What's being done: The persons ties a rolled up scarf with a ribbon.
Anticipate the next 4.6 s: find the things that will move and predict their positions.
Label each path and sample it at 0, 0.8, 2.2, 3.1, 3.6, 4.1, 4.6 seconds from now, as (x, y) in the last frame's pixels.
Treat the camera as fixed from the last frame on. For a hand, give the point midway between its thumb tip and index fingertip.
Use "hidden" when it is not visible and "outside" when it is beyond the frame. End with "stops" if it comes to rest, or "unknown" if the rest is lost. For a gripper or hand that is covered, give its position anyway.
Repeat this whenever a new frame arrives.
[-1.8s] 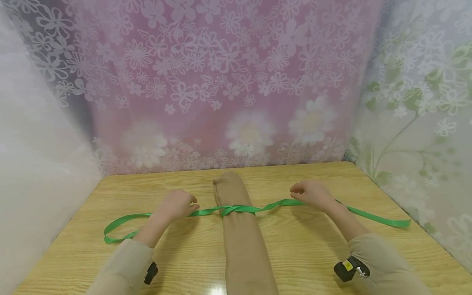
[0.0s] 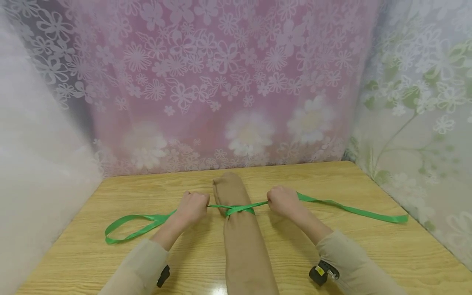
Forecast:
left hand: (210, 206) (201, 206) (214, 183) (218, 181) (218, 183) stops
right hand: (279, 203) (279, 198) (270, 184) (266, 177) (263, 178) (265, 184) (261, 191)

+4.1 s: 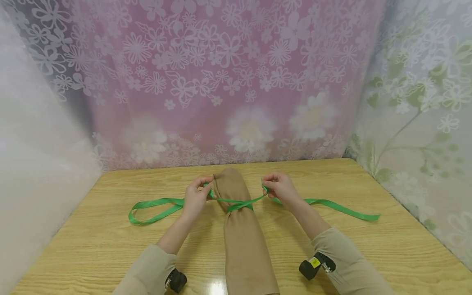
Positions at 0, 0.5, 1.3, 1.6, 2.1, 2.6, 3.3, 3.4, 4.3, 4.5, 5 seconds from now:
left hand: (217, 183) (220, 182) (225, 184) (229, 183) (235, 181) (242, 177) (251, 177) (251, 177) (244, 177) (244, 177) (246, 180)
right hand: (266, 181) (262, 188) (257, 188) (256, 189) (256, 189) (250, 183) (245, 181) (245, 181) (245, 180) (243, 185) (248, 192)

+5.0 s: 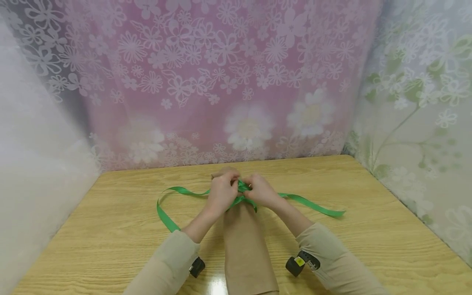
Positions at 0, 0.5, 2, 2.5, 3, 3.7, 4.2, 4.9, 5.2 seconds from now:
right hand: (246, 191) (246, 186) (247, 185) (244, 192) (242, 186) (244, 179) (247, 178) stops

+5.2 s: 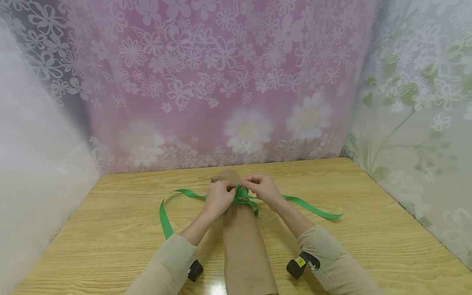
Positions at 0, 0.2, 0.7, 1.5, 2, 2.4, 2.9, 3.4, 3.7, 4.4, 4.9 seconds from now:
left hand: (242, 189) (241, 189) (240, 189) (238, 186) (235, 186) (233, 185) (231, 184) (230, 183) stops
right hand: (247, 184) (247, 186) (254, 187) (270, 192) (279, 191) (285, 190) (291, 188) (300, 188) (305, 188) (314, 187) (317, 186)

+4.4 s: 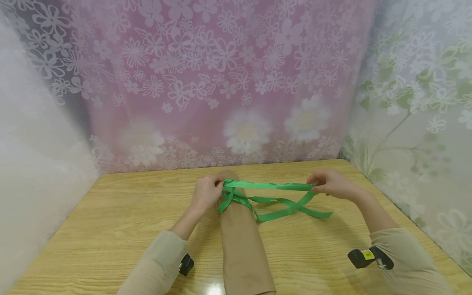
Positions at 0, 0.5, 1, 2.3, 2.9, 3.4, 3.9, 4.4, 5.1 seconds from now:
green ribbon: (235, 191) (234, 191) (233, 192) (237, 202) stops
left hand: (229, 182) (226, 183) (209, 188) (193, 203) (189, 208) (190, 208) (192, 205) (185, 200) (170, 198)
right hand: (312, 187) (314, 186) (320, 183) (339, 191) (343, 196) (345, 195) (341, 196) stops

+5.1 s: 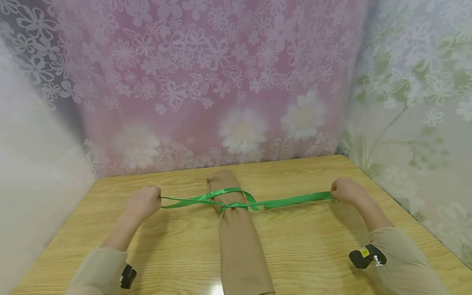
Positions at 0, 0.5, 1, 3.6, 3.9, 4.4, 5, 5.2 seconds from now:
left hand: (165, 201) (154, 201) (143, 204) (128, 215) (136, 212) (171, 201) (206, 197) (211, 198)

